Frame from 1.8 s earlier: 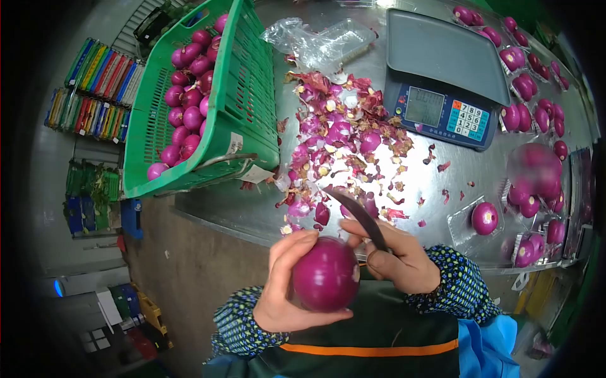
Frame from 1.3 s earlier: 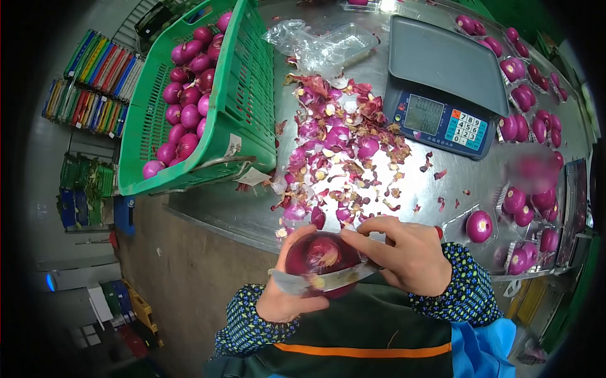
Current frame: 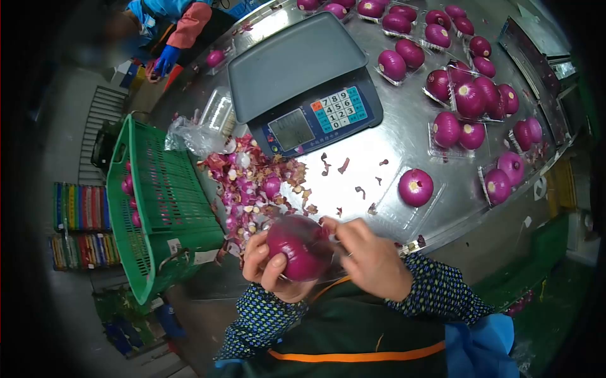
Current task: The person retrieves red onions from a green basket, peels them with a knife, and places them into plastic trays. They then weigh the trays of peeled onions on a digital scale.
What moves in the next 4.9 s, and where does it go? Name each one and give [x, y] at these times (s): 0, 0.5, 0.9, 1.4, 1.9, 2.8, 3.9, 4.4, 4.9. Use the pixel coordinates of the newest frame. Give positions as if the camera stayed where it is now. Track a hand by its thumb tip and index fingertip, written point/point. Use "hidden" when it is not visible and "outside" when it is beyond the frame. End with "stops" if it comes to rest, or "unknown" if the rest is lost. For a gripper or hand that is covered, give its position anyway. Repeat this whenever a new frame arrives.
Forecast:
curved knife: [333, 242] [444, 171] [431, 166] [431, 167] [426, 173] [529, 101] hidden hidden hidden
dark red onion: [298, 248] [407, 213] [401, 218] [401, 218] [399, 221] [498, 65] [439, 32] hidden hidden
red onion with pale cut end: [416, 187] [416, 187] [409, 190] [406, 192] [406, 196] [519, 73] [462, 41] hidden hidden
clear plastic tray: [407, 202] [407, 202] [402, 212] [399, 212] [397, 214] [510, 75] [451, 40] hidden hidden
clear plastic tray: hidden hidden hidden hidden hidden [211, 107] [212, 119] [347, 224] [346, 225]
left hand: [322, 248]/[277, 259] [400, 241]/[408, 201] [402, 190]/[399, 171] [386, 185]/[383, 172] [339, 210]/[340, 210] [196, 140]/[196, 140] [221, 130]/[221, 129] [359, 240]/[367, 218] unknown
right hand: [352, 254]/[335, 223] [447, 183]/[446, 168] [429, 190]/[423, 178] [427, 190]/[422, 183] [426, 198]/[418, 186] [527, 92]/[529, 88] [534, 177]/[531, 168] [375, 224]/[378, 203] unknown

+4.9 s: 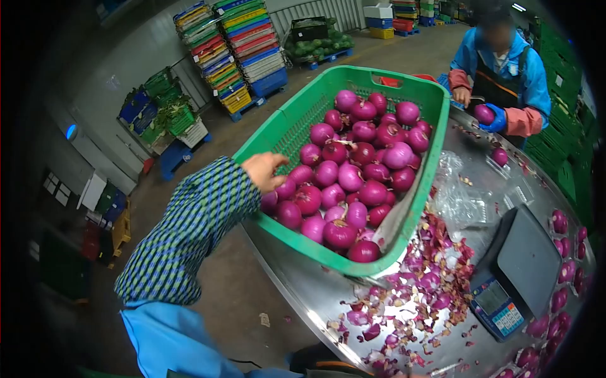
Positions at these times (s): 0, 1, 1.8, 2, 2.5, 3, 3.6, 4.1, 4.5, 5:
curved knife: hidden outside outside outside [455, 370] [445, 346] [435, 323] [445, 338] outside outside
purple onion: [268, 200] outside outside outside [380, 377] outside stops
large magenta onion: hidden hidden hidden hidden hidden [345, 224] [306, 201] [319, 199] [363, 377] outside

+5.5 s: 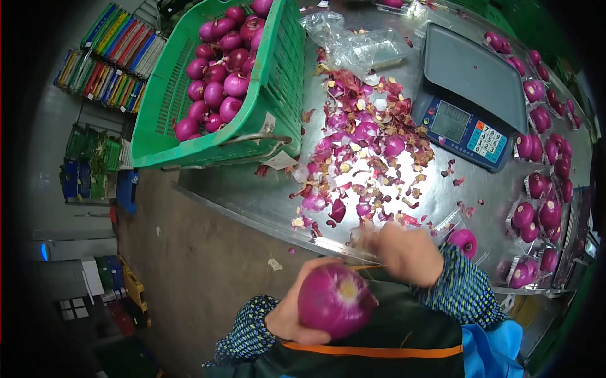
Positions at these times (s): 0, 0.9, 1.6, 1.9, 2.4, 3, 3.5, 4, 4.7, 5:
curved knife: [365, 248] [390, 235] [335, 263] [393, 247] [492, 260] [526, 270] [527, 266] [504, 254] [449, 229] [405, 168]
clear plastic tray: [458, 238] [458, 238] [458, 238] [458, 238] [458, 238] [498, 260] [508, 255] [503, 257] stops
purple onion: [461, 244] [461, 244] [461, 244] [461, 244] [461, 244] [507, 262] [517, 260] [511, 264] stops
large magenta onion: [334, 301] [325, 276] [329, 259] [328, 250] [451, 229] [482, 248] [499, 248] stops
clear plastic tray: hidden hidden hidden hidden [444, 62] [416, 48] [397, 40] [378, 40] hidden hidden
left hand: [330, 336]/[332, 256] [342, 313]/[318, 234] [303, 288]/[329, 220] [361, 289]/[331, 229] [455, 253]/[475, 219] [483, 254]/[485, 237] [411, 53]/[407, 42] [378, 57]/[375, 53] [311, 192]/[314, 168] [230, 71]/[222, 49]
right hand: [387, 256]/[372, 229] [374, 256]/[363, 214] [380, 247]/[355, 209] [398, 263]/[395, 222] [482, 267]/[487, 256] [518, 279]/[521, 266] [518, 268]/[517, 261] [494, 262]/[493, 252] [421, 260]/[412, 257] [381, 192]/[379, 213]

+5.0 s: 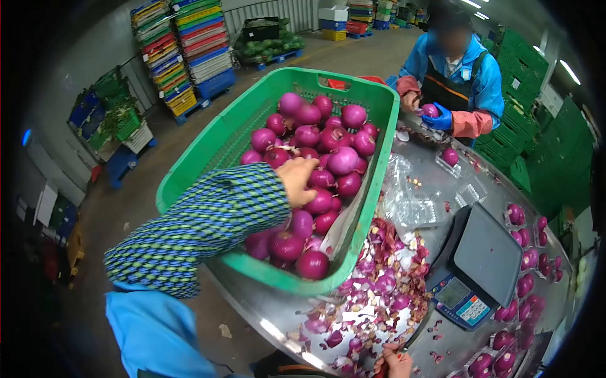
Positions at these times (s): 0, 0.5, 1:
curved knife: [415, 335] [421, 342] outside
light purple onion: [343, 161] [345, 153] outside
left hand: [313, 193]/[314, 160] [338, 172]/[356, 135] outside/[354, 360]
right hand: [390, 348]/[382, 361] [398, 359]/[401, 354] outside/[393, 377]

